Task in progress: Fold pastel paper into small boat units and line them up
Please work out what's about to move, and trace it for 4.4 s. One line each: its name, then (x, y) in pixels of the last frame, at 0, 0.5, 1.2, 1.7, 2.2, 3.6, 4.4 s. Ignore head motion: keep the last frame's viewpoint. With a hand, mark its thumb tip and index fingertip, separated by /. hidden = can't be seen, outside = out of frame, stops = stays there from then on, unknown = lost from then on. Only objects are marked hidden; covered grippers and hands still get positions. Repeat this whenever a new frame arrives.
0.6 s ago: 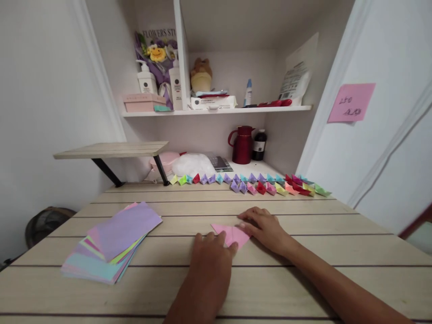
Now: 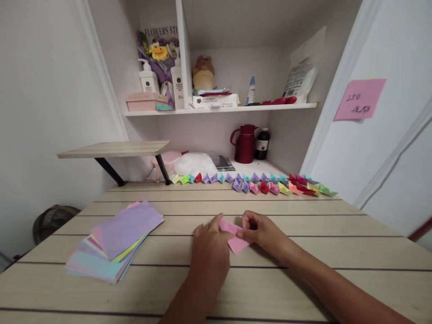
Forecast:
pink origami paper: (235, 237) (239, 219) (246, 233) (246, 230) (246, 229) (240, 249) (242, 255)
left hand: (226, 241)/(236, 238) (236, 224)/(231, 225) (232, 220)/(231, 236) (232, 222)/(237, 226) (232, 221)/(235, 227) (225, 244)/(224, 236) (227, 251)/(225, 245)
right hand: (238, 234)/(248, 232) (245, 217)/(256, 224) (264, 205)/(247, 205) (255, 216)/(246, 209) (251, 229)/(245, 212) (248, 238)/(242, 238) (240, 248)/(235, 236)

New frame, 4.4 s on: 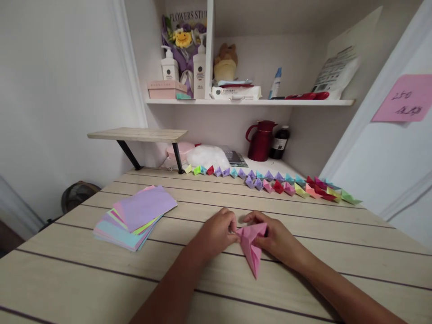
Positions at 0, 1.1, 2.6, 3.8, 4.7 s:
pink origami paper: (252, 245) (252, 252) (251, 240) (249, 237) (251, 239)
left hand: (237, 239)/(235, 234) (237, 235)/(238, 237) (243, 230)/(242, 229) (240, 240)/(249, 235) (238, 240)/(243, 236)
right hand: (250, 238)/(246, 226) (259, 248)/(254, 242) (254, 235)/(256, 233) (258, 231)/(255, 229) (253, 228)/(258, 228)

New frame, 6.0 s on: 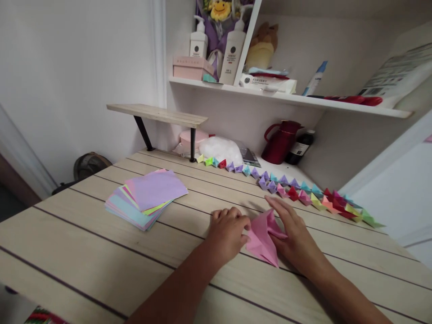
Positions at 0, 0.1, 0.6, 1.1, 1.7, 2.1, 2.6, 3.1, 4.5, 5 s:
pink origami paper: (263, 238) (264, 239) (264, 241) (267, 245) (262, 246) (261, 246) (270, 244) (271, 245) (274, 250) (278, 248)
left hand: (249, 240)/(250, 232) (249, 240)/(250, 231) (251, 241)/(252, 231) (252, 241)/(252, 228) (244, 234)/(249, 225) (231, 236)/(252, 233) (233, 250)/(258, 246) (265, 257)/(267, 239) (264, 251)/(275, 237) (277, 256)/(284, 269)
right hand: (271, 227)/(265, 201) (270, 230)/(260, 210) (266, 233)/(258, 218) (263, 234)/(262, 232) (262, 241)/(255, 238) (272, 265)/(255, 235) (290, 240)/(274, 234) (289, 279)/(270, 239) (282, 243)/(272, 240) (285, 241)/(273, 241)

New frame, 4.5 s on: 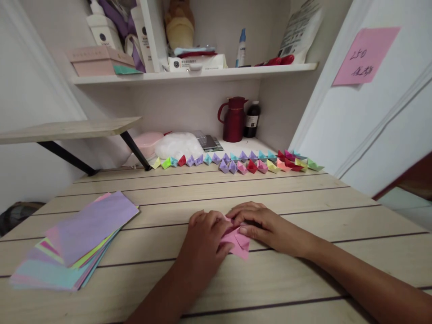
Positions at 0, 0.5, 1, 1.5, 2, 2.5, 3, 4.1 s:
left hand: (229, 244)/(236, 226) (237, 247)/(247, 258) (229, 255)/(254, 259) (229, 252)/(254, 257) (219, 237)/(242, 229) (225, 248)/(248, 246) (224, 244)/(243, 239) (217, 244)/(237, 235)
right hand: (239, 231)/(233, 230) (243, 227)/(233, 231) (243, 226)/(233, 231) (245, 228)/(234, 232) (245, 248)/(231, 223) (247, 221)/(229, 224) (240, 231)/(231, 225) (238, 224)/(234, 223)

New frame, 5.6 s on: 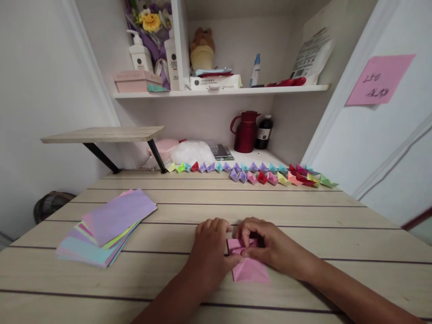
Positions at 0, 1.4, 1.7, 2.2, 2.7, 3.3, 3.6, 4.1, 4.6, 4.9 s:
pink origami paper: (248, 262) (250, 227) (244, 237) (242, 221) (235, 240) (237, 233) (238, 231) (238, 232) (239, 232) (240, 235)
left hand: (239, 259)/(233, 237) (239, 230)/(233, 232) (240, 232)/(232, 236) (228, 225)/(234, 217) (228, 250)/(235, 232) (233, 247)/(236, 241) (234, 238)/(234, 237) (232, 235)/(228, 242) (229, 235)/(231, 227) (231, 235)/(243, 230)
right hand: (240, 252)/(248, 250) (247, 229)/(249, 227) (242, 239)/(245, 239) (252, 224)/(248, 227) (245, 242)/(243, 248) (247, 235)/(249, 242) (245, 232)/(247, 238) (244, 230)/(249, 236) (251, 230)/(241, 222) (250, 233)/(238, 232)

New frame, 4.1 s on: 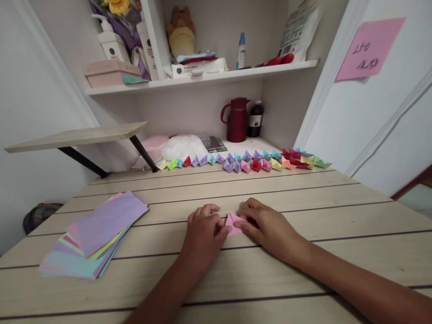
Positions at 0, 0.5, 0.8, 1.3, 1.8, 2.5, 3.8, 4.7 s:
pink origami paper: (234, 224) (235, 225) (236, 227) (230, 229) (227, 222) (216, 208) (227, 209) (236, 227)
left hand: (228, 229)/(224, 236) (225, 229)/(227, 221) (227, 228)/(239, 222) (230, 238)/(237, 222) (234, 234)/(234, 222) (214, 206)/(216, 199) (218, 203)/(219, 216) (228, 217)/(228, 227)
right hand: (239, 222)/(245, 228) (247, 221)/(236, 214) (246, 225)/(234, 224) (243, 224)/(235, 227) (237, 220)/(234, 226) (221, 208)/(224, 217) (226, 202)/(235, 217) (232, 202)/(245, 213)

